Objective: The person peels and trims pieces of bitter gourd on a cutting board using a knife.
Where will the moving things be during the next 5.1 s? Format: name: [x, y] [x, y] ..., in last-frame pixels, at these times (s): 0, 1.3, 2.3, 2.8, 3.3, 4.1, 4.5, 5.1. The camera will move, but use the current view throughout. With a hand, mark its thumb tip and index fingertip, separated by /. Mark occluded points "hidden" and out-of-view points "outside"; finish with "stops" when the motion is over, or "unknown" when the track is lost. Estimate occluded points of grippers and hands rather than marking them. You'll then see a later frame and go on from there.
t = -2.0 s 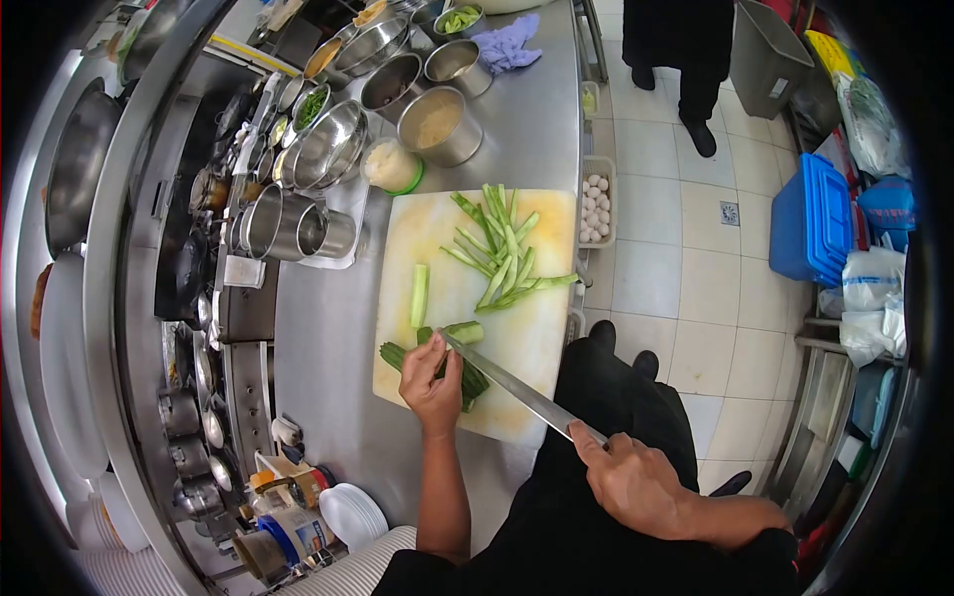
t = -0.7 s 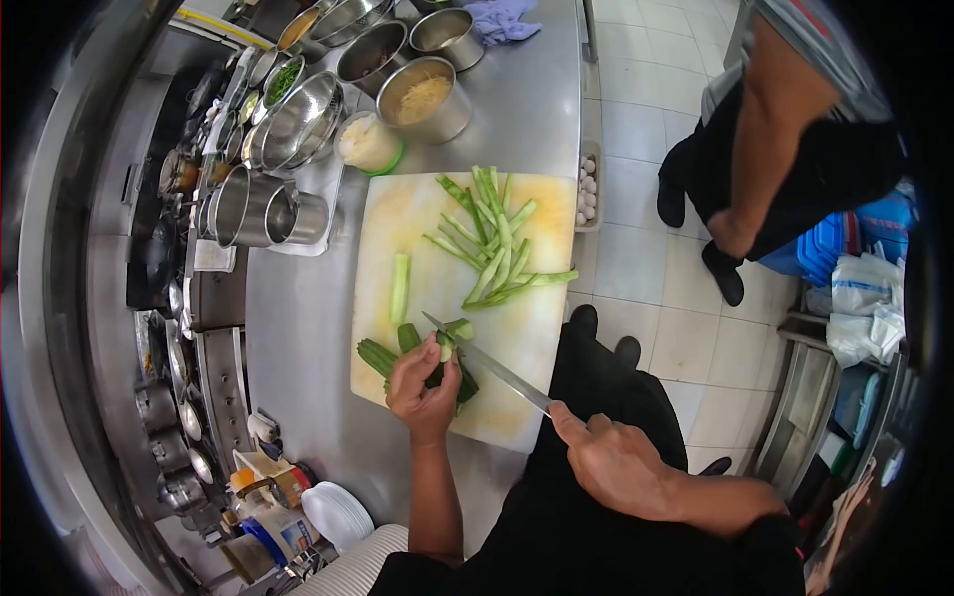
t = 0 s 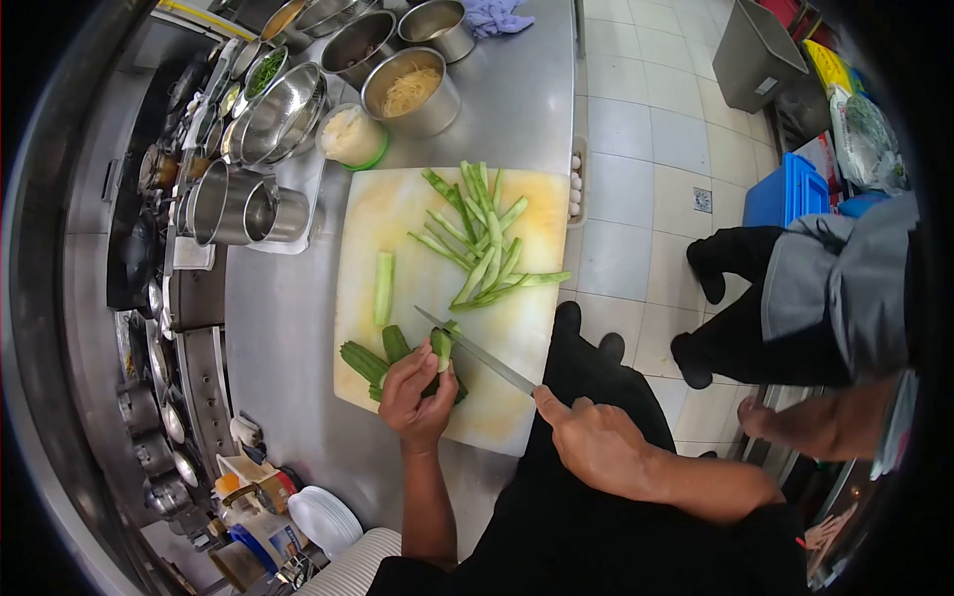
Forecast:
chef's knife with orange handle: [517, 380] [515, 397] [516, 401] [510, 401] [501, 394] [491, 379] [490, 375] [501, 375]
pale, mostly peeled gourd piece: [443, 344] [418, 322] [416, 317] [414, 321] [416, 322] [414, 322] [414, 325] [422, 330]
left hand: [446, 366]/[436, 356] [400, 333]/[384, 320] [400, 333]/[391, 321] [399, 335]/[387, 324] [397, 337]/[388, 328] [403, 342]/[391, 338] [406, 343]/[394, 341] [421, 348]/[408, 348]
right hand: [564, 433]/[551, 391] [565, 451]/[551, 406] [573, 458]/[554, 414] [566, 459]/[542, 414] [556, 451]/[532, 406] [542, 436]/[515, 389] [541, 426]/[516, 381] [551, 428]/[534, 385]

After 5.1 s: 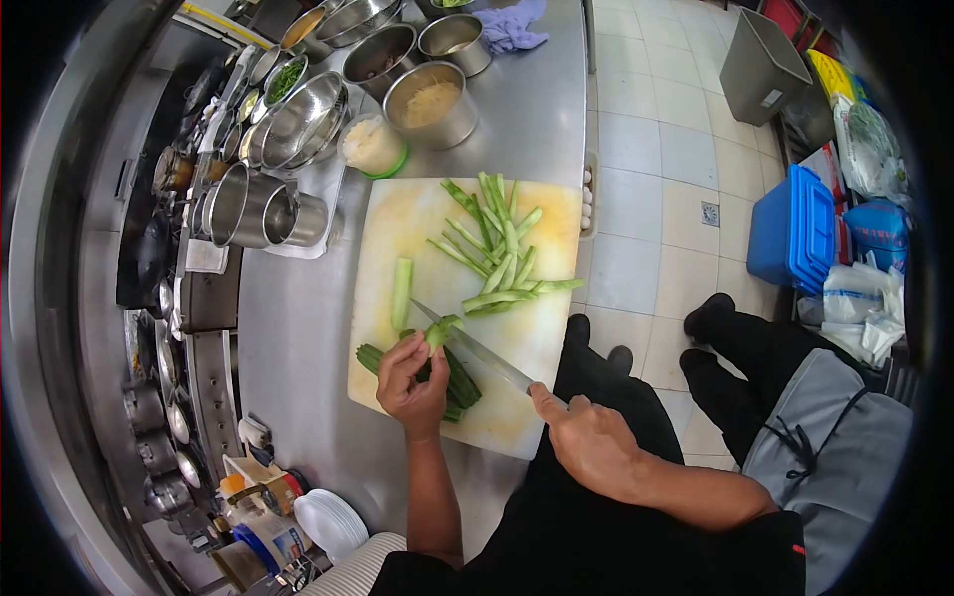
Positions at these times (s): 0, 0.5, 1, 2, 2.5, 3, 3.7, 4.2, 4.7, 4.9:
chef's knife with orange handle: [516, 377] [518, 371] [532, 371] [531, 399] [535, 396] [537, 394] [525, 391] [513, 379] [504, 371] [502, 370]
pale, mostly peeled gourd piece: [440, 332] [441, 338] [427, 334] [430, 320] [430, 316] [432, 314] [431, 317] [429, 320] [424, 326] [423, 330]
left hand: [438, 350]/[426, 349] [443, 355]/[432, 353] [427, 357]/[409, 342] [421, 334]/[410, 323] [424, 330]/[413, 317] [425, 328]/[414, 316] [426, 330]/[409, 319] [426, 334]/[408, 324] [424, 339]/[407, 331] [424, 343]/[407, 335]
right hand: [563, 429]/[547, 386] [566, 419]/[545, 381] [564, 403]/[547, 377] [577, 456]/[562, 411] [582, 456]/[569, 409] [587, 455]/[574, 408] [575, 451]/[559, 403] [560, 435]/[544, 391] [551, 423]/[533, 378] [548, 421]/[531, 376]

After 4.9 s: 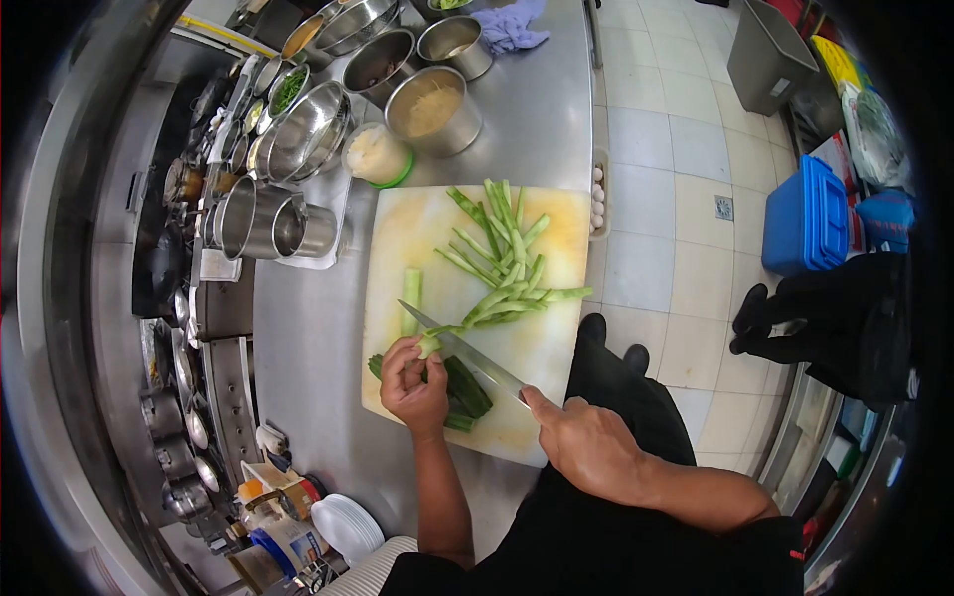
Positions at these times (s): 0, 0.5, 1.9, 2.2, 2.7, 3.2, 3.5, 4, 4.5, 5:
chef's knife with orange handle: [510, 383] [503, 378] [532, 389] [521, 361] [544, 384] [576, 397] [603, 385] [619, 375] [619, 390] [639, 415]
pale, mostly peeled gourd piece: [432, 343] [433, 349] [430, 355] [408, 350] [385, 355] [363, 341] [365, 263] [385, 284] stops
left hand: [434, 355]/[415, 348] [437, 361]/[414, 354] [440, 357]/[424, 338] [410, 366]/[388, 357] [375, 368]/[359, 365] [348, 360]/[365, 352] [350, 277]/[364, 276] [371, 303]/[358, 296] [484, 400]/[426, 367] [486, 414]/[423, 385]
right hand: [556, 434]/[539, 389] [540, 427]/[531, 387] [567, 426]/[562, 398] [546, 387]/[534, 390] [581, 420]/[565, 407] [614, 440]/[598, 413] [640, 433]/[624, 403] [645, 421]/[633, 382] [654, 427]/[641, 395] [671, 450]/[653, 417]

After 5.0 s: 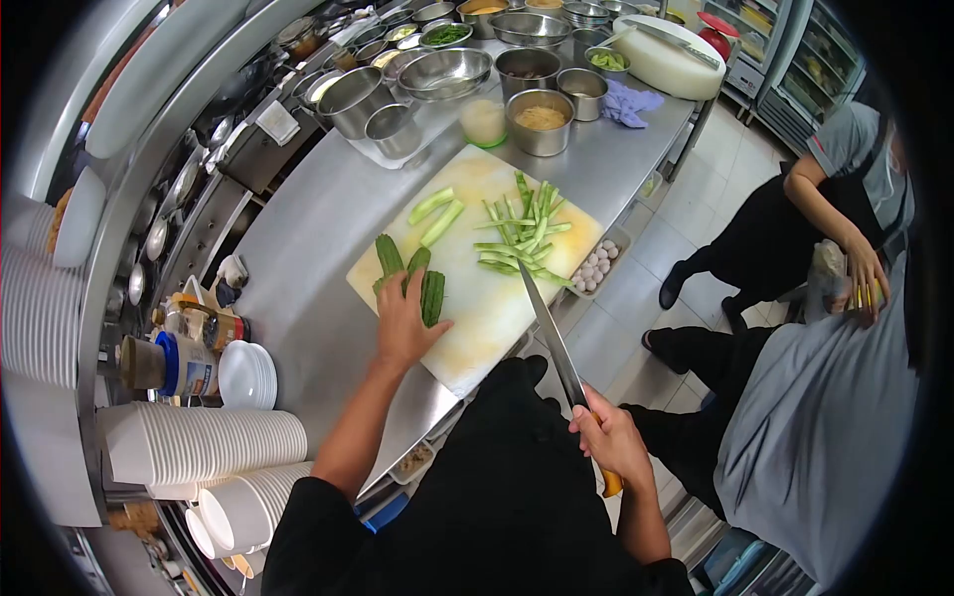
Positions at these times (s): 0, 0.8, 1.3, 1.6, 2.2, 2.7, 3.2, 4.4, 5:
chef's knife with orange handle: [566, 372] [558, 360] [524, 348] [516, 357] [505, 369] [503, 373] [502, 376] [499, 369] [498, 360]
dark green ridged gourd piece: [432, 297] [454, 285] [465, 284] stops
left hand: [450, 324]/[425, 270] [449, 297]/[438, 267] [464, 294]/[456, 267] [467, 297]/[463, 276] [461, 299]/[464, 281] [456, 301]/[461, 284] stops
right hand: [579, 411]/[574, 384] [566, 395]/[564, 373] [524, 398]/[534, 365] [518, 402]/[531, 370] [514, 433]/[527, 389] [512, 442]/[522, 396] [510, 447]/[522, 399] [511, 435]/[519, 391] [511, 420]/[516, 381]

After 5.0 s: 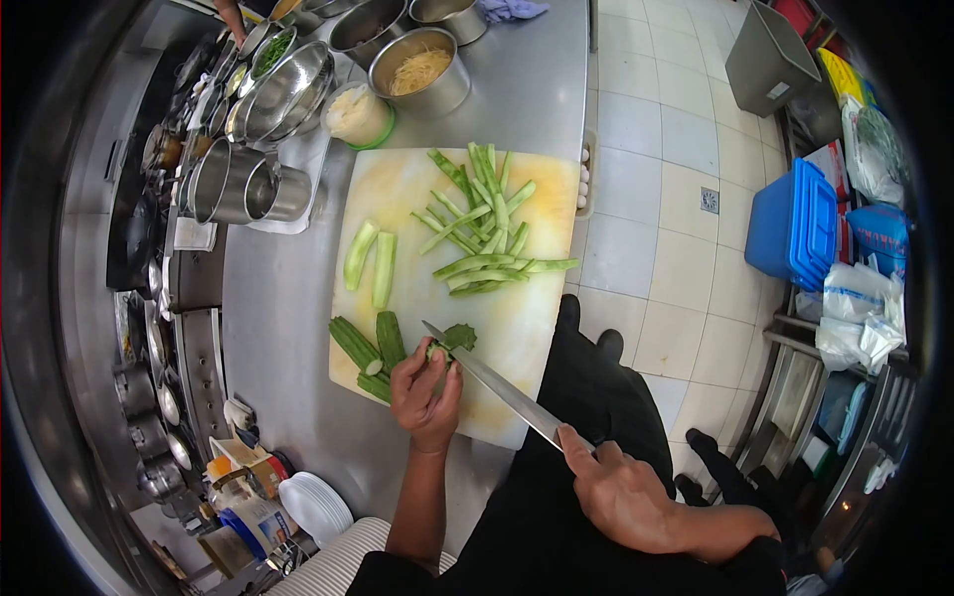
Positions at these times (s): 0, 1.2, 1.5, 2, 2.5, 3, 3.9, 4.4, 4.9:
chef's knife with orange handle: [537, 417] [525, 383] [522, 376] [523, 352] [524, 353] [548, 379] [548, 423] [539, 421] [535, 413]
left hand: [451, 366]/[443, 352] [455, 362]/[444, 351] [455, 363]/[444, 352] [438, 367]/[420, 351] [440, 366]/[414, 344] [435, 351]/[417, 335] [438, 354]/[426, 338] stops
right hand: [583, 477]/[569, 435] [577, 439]/[560, 397] [570, 430]/[558, 387] [554, 387]/[544, 362] [549, 372]/[531, 372] [571, 425]/[564, 390] [593, 481]/[579, 434] [584, 483]/[575, 435] [577, 472]/[568, 425]

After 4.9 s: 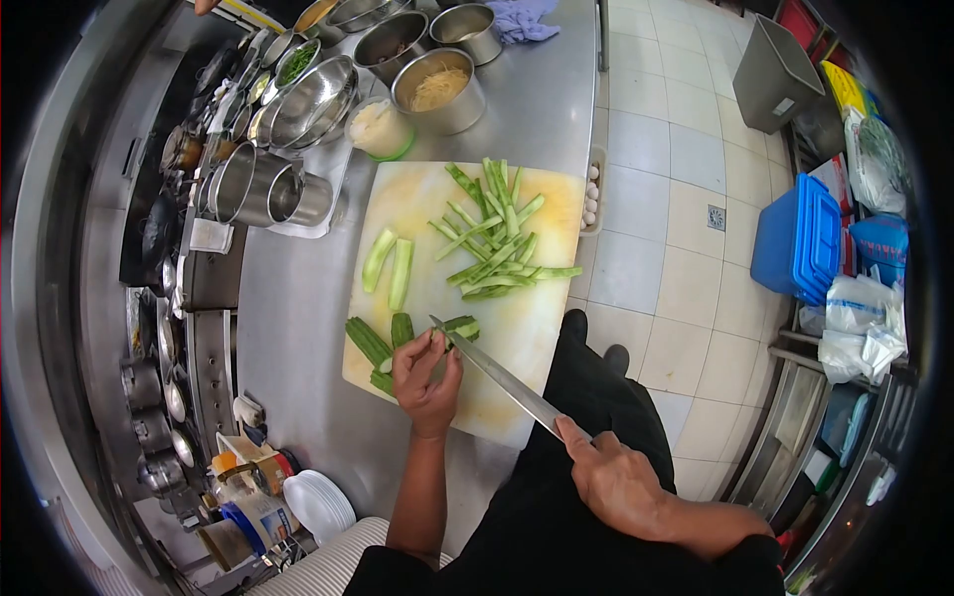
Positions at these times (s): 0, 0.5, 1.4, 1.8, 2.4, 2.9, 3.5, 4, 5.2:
chef's knife with orange handle: [538, 408] [536, 391] [529, 368] [535, 366] [551, 406] [544, 397] [540, 385] [546, 399] [535, 413]
right hand: [577, 466]/[569, 420] [583, 443]/[569, 400] [572, 421]/[560, 376] [565, 397]/[554, 379] [591, 456]/[584, 416] [587, 449]/[578, 410] [580, 431]/[569, 395] [583, 446]/[574, 408] [582, 469]/[569, 424]

